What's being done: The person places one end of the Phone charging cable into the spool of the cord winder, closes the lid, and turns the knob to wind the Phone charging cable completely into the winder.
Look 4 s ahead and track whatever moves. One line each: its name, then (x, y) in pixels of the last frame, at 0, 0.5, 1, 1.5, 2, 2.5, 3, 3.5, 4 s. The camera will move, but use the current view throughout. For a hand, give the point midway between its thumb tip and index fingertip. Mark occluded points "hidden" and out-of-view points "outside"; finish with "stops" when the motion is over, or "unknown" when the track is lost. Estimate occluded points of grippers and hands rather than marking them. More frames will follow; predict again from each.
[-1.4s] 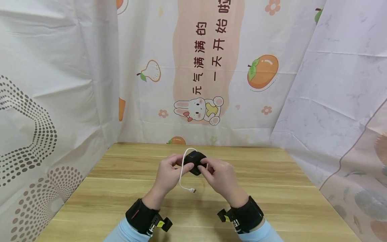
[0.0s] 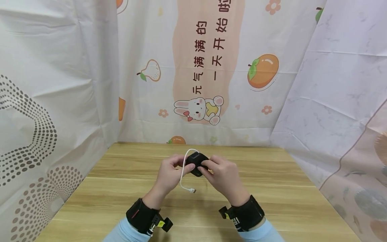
right hand: (204, 168) (205, 171) (206, 169) (205, 168) (212, 159) (213, 160) (207, 166) (202, 173) (202, 173)

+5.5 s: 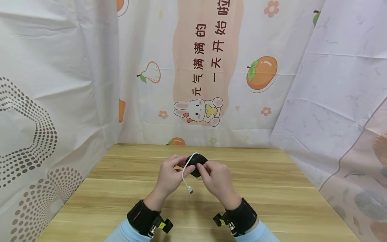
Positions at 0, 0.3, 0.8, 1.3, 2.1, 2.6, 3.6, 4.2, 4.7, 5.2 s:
white phone charging cable: (186, 165) (184, 163) (181, 163) (176, 160) (177, 162) (178, 162) (183, 164) (184, 165) (185, 163) (180, 159)
right hand: (204, 171) (204, 171) (202, 168) (208, 161) (202, 166) (202, 168) (204, 171) (204, 170) (203, 169) (206, 166)

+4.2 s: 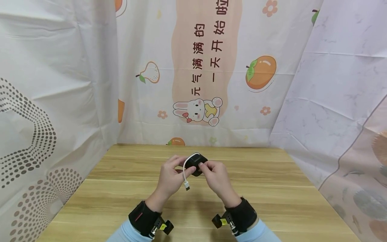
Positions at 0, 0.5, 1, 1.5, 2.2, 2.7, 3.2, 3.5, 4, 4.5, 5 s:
white phone charging cable: (184, 165) (184, 163) (179, 160) (177, 158) (179, 160) (182, 161) (182, 162) (182, 162) (182, 159) (185, 158) (188, 161)
right hand: (203, 170) (202, 169) (205, 165) (213, 160) (209, 164) (202, 172) (201, 174) (201, 173) (201, 170) stops

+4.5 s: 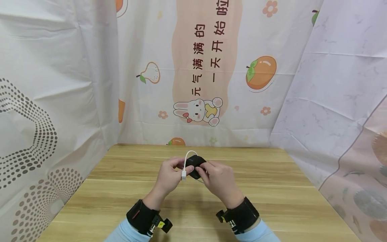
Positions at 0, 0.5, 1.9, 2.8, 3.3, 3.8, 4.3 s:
right hand: (203, 171) (204, 171) (208, 165) (203, 170) stops

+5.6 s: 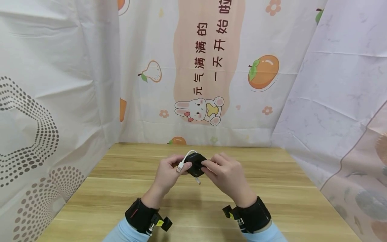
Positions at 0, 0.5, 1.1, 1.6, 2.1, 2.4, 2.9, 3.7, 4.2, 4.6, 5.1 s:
white phone charging cable: (186, 156) (191, 160) (193, 160) (193, 160) (189, 157) (185, 155) (184, 157) (187, 158) (186, 155) (185, 154) (178, 152)

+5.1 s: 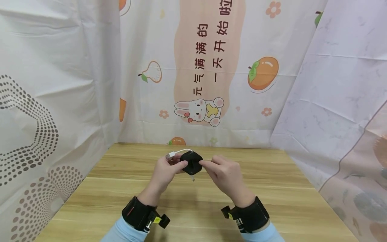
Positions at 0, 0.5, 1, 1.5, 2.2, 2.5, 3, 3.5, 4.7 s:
black cord winder: (192, 163) (195, 171) (197, 165) (197, 166) (194, 172) (194, 173) (197, 165) (196, 162) (196, 176)
white phone charging cable: (178, 152) (185, 158) (187, 154) (184, 157) (181, 159) (183, 161) (184, 156) (181, 157) (185, 162)
left hand: (189, 161) (195, 169) (198, 166) (197, 167) (193, 169) (196, 170) (198, 166) (196, 166) (197, 172)
right hand: (204, 166) (201, 173) (204, 170) unknown

